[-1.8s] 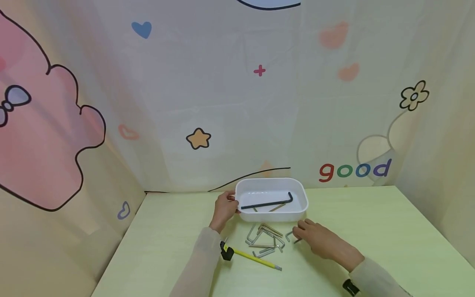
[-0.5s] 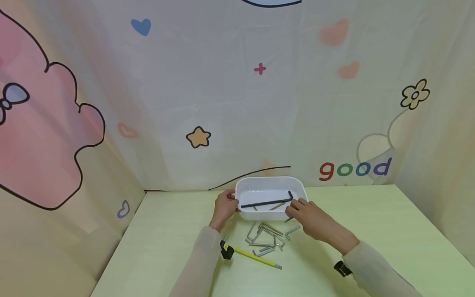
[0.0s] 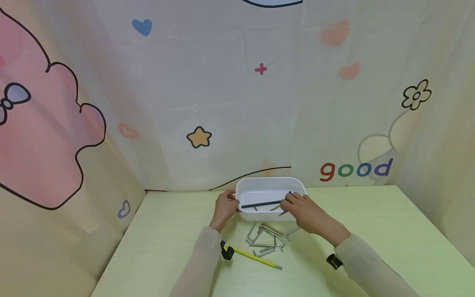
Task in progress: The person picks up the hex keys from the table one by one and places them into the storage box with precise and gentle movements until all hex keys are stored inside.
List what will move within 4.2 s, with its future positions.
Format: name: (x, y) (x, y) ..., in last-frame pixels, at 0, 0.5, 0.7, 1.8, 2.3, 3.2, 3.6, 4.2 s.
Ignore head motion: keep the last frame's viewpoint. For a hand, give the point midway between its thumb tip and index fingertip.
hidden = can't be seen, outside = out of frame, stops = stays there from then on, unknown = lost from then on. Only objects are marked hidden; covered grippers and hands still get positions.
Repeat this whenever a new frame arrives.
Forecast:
small steel hex key: (284, 213) (278, 203) (276, 197) (270, 191) (269, 194) (270, 205) stops
right hand: (288, 209) (284, 198) (282, 194) (275, 189) (273, 191) (271, 192) (270, 195) (266, 202)

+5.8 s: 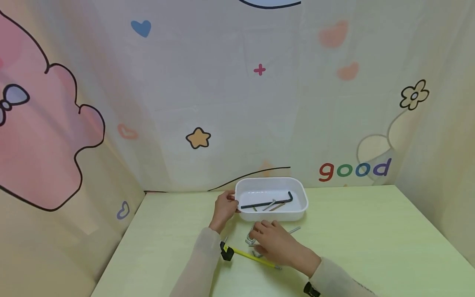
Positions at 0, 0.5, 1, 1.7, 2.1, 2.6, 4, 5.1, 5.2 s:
long yellow hex key: (252, 257) (252, 257) (251, 255) (250, 253) (253, 251) (257, 248) (271, 228) (272, 203) (272, 201)
right hand: (255, 238) (254, 248) (258, 248) (255, 246) (260, 240) (264, 236) (278, 220) (279, 200) (279, 198)

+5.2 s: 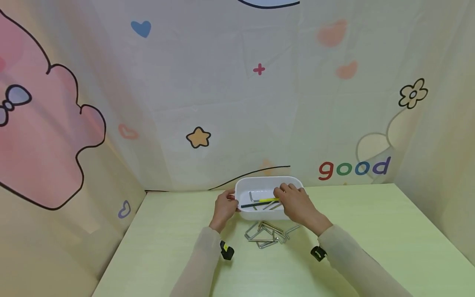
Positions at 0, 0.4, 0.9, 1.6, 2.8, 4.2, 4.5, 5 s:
right hand: (279, 197) (275, 192) (272, 190) (272, 192) (271, 191) (270, 205) (274, 210) (283, 220)

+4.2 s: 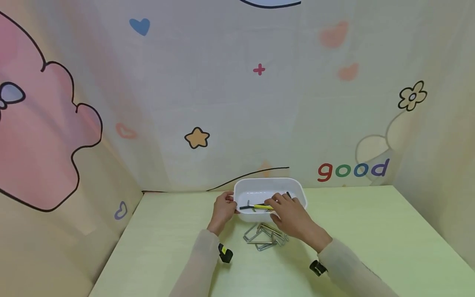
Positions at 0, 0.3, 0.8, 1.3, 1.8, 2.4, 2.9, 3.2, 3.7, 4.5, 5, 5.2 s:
short silver hex key: (289, 233) (289, 233) (289, 233) (289, 233) (289, 233) (288, 234) (291, 238) (291, 238) (289, 238) (290, 234) (286, 225) (285, 218)
right hand: (269, 206) (273, 212) (282, 221) (286, 229) (288, 229) (290, 229) (292, 229) (292, 229) (292, 229) (293, 226) (290, 218) (289, 213)

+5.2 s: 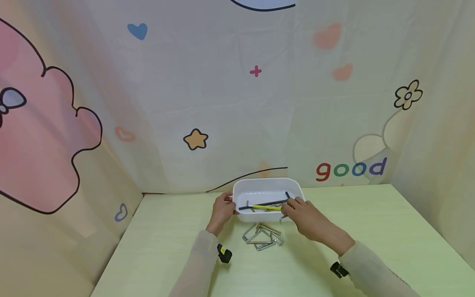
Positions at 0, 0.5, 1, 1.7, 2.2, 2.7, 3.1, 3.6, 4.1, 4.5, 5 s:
short silver hex key: (284, 218) (279, 208) (273, 201) (268, 193) (267, 191) (266, 193) (263, 203) (263, 203) (263, 203) hidden hidden
right hand: (288, 213) (284, 205) (277, 197) (271, 190) (269, 188) (269, 190) (266, 189) (269, 188) (273, 191) (270, 200) (267, 216)

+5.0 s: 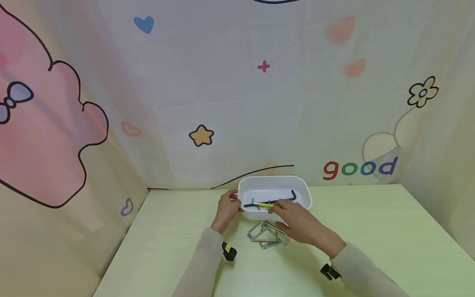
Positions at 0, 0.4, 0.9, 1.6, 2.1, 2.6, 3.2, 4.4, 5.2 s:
thin brassy steel hex key: (263, 240) (263, 240) (263, 240) (260, 240) (260, 245) (262, 247) (262, 240) (272, 214) (273, 197)
right hand: (273, 215) (269, 225) (268, 233) (266, 236) (266, 237) (267, 238) (269, 232) (277, 209) (277, 195)

